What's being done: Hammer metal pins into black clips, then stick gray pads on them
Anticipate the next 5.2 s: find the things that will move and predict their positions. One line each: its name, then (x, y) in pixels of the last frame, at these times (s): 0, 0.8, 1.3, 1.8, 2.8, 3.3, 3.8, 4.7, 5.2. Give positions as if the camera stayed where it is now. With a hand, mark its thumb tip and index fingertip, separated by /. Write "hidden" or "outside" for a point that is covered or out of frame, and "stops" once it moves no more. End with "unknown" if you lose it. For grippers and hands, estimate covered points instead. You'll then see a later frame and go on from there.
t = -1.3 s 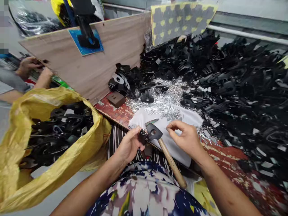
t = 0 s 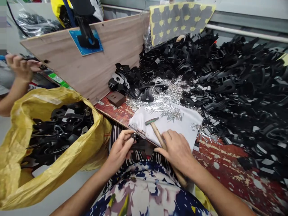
wooden-handled hammer: (166, 149) (178, 143) (177, 131) (179, 134) stops
black plastic clip: (141, 143) (146, 143) (145, 143) (119, 144) hidden hidden hidden hidden hidden
black plastic clip: (161, 88) (161, 88) (161, 88) (161, 88) (163, 84) (158, 138) (162, 145) (173, 142) (169, 141)
small black clip lever: hidden hidden hidden hidden hidden hidden (247, 163) (170, 145) (166, 144)
metal pin: (135, 139) (147, 134) hidden hidden hidden hidden hidden hidden hidden
left hand: (136, 138)/(135, 133) (144, 130)/(148, 138) (138, 134)/(140, 128) (123, 147)/(120, 133) (139, 144)/(142, 144) (158, 145)/(155, 145) (159, 140)/(155, 139) (172, 147)/(171, 149) (168, 144)/(167, 146)
right hand: (158, 145)/(161, 140) (176, 149)/(171, 135) (176, 135)/(171, 127) (163, 142)/(162, 132) (167, 82)/(164, 82) (173, 132)/(167, 125) (250, 164)/(247, 161) (172, 138)/(167, 136) (169, 145)/(162, 137)

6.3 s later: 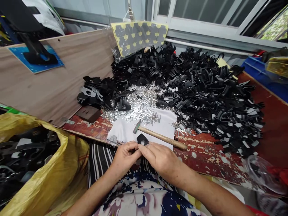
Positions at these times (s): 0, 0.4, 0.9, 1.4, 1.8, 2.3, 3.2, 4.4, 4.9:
wooden-handled hammer: (160, 137) (160, 137) (160, 137) (160, 137) (160, 137) (160, 137) (157, 137) (153, 134) (153, 134)
black plastic clip: (141, 143) (136, 144) (132, 142) (128, 140) (130, 144) (128, 140) (125, 158) (134, 151) hidden
small black clip lever: (136, 148) (133, 148) (129, 146) (122, 145) hidden hidden hidden hidden hidden
metal pin: hidden hidden hidden (158, 113) (130, 142) (126, 144) (125, 146) hidden hidden
left hand: (146, 150)/(140, 158) (137, 149)/(133, 156) (130, 145)/(125, 153) (122, 135)/(125, 143) (128, 136)/(131, 140) (126, 139)/(128, 142) (124, 144)/(128, 144) (121, 137)/(127, 137) (131, 139)/(133, 139)
right hand: (146, 154)/(134, 147) (158, 120)/(152, 119) (156, 111)/(153, 110) (160, 114)/(158, 114) (132, 139)/(132, 142) (131, 145)/(130, 150) (160, 137)/(162, 137) (136, 157)/(133, 147) (139, 92)/(138, 93)

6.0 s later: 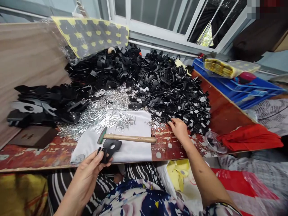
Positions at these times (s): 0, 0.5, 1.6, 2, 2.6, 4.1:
black plastic clip: (109, 149) (109, 149) (108, 149) (109, 149) (133, 155) (124, 151)
small black clip lever: hidden hidden (157, 129) (167, 138) (165, 132) (123, 156)
left hand: (107, 150)/(109, 151) (106, 151)/(108, 152) (104, 152)/(107, 153) (105, 150)/(106, 153) (132, 158)/(129, 165) (124, 155)/(126, 156)
right hand: (170, 122)/(170, 122) (163, 123)/(166, 126) (158, 130)/(155, 126) (171, 136)/(169, 136) (161, 133)/(159, 130) (128, 156)/(117, 149)

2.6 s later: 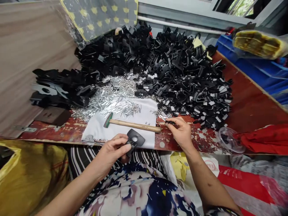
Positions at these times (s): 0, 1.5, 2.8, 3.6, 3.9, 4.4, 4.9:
black plastic clip: (134, 142) (124, 136) (127, 137) (119, 140) (115, 138) (110, 138) (111, 137)
small black clip lever: (170, 122) (124, 141) hidden (113, 144) hidden hidden hidden
metal pin: hidden hidden hidden (157, 119) (111, 143) (108, 143) (108, 142)
left hand: (133, 145)/(130, 150) (125, 140)/(127, 142) (130, 144)/(127, 150) (111, 138)/(113, 144) (111, 136)/(114, 142) (106, 137)/(111, 139) (107, 137)/(110, 140)
right hand: (166, 123)/(164, 120) (129, 142)/(118, 134) (130, 150)/(117, 142) (160, 121)/(157, 122) (115, 141)/(114, 144) (114, 141)/(111, 145) (113, 140)/(112, 145)

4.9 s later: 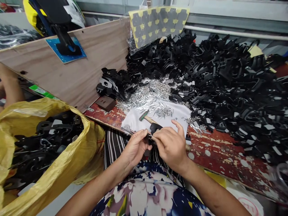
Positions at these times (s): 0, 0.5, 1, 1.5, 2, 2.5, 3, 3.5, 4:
wooden-handled hammer: (163, 130) (163, 130) (163, 129) (164, 140) (164, 133) (165, 130) stops
black plastic clip: (153, 132) (147, 137) (138, 142) (139, 144) (137, 139) (160, 119) hidden hidden hidden
black plastic clip: (145, 82) (145, 82) (145, 82) (145, 82) (145, 82) (145, 82) (145, 81) (141, 126) (161, 142)
metal pin: (150, 136) (150, 135) (137, 134) (138, 134) (137, 133) hidden hidden hidden hidden
left hand: (149, 131)/(149, 134) (144, 140)/(141, 138) (135, 132)/(139, 132) (137, 130)/(142, 135) (132, 130)/(137, 129) (140, 126)/(142, 123) (141, 125)/(142, 128) (141, 124)/(141, 119) (163, 139)/(163, 143)
right hand: (155, 136)/(153, 140) (153, 138)/(150, 141) (166, 131)/(167, 131) (170, 146)/(162, 134) (164, 136)/(160, 127) (167, 120)/(169, 128) (144, 81)/(144, 79) (152, 126)/(148, 125) (210, 123)/(202, 118)

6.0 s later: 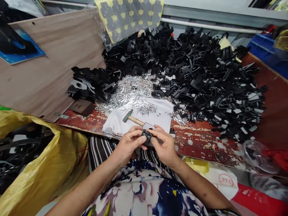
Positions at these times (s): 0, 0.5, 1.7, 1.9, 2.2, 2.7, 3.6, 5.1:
black plastic clip: (148, 133) (147, 135) (149, 137) (147, 136) (139, 137) (141, 137) (130, 132) (117, 148)
small black clip lever: (147, 137) (145, 139) (144, 138) (140, 138) (134, 139) (135, 141) (126, 139) hidden
metal pin: hidden hidden hidden hidden hidden (191, 129) (145, 127) (123, 142)
left hand: (149, 138)/(149, 139) (148, 140)/(145, 143) (148, 140)/(142, 146) (146, 139)/(139, 145) (137, 137)/(132, 142) (136, 138)/(132, 143) (128, 129)/(129, 137) (122, 149)/(119, 140)
right hand: (150, 138)/(143, 132) (174, 124)/(171, 124) (194, 128)/(190, 129) (194, 128)/(189, 126) (193, 130)/(188, 127) (195, 131)/(189, 128) (147, 126)/(147, 127) (128, 142)/(126, 147)

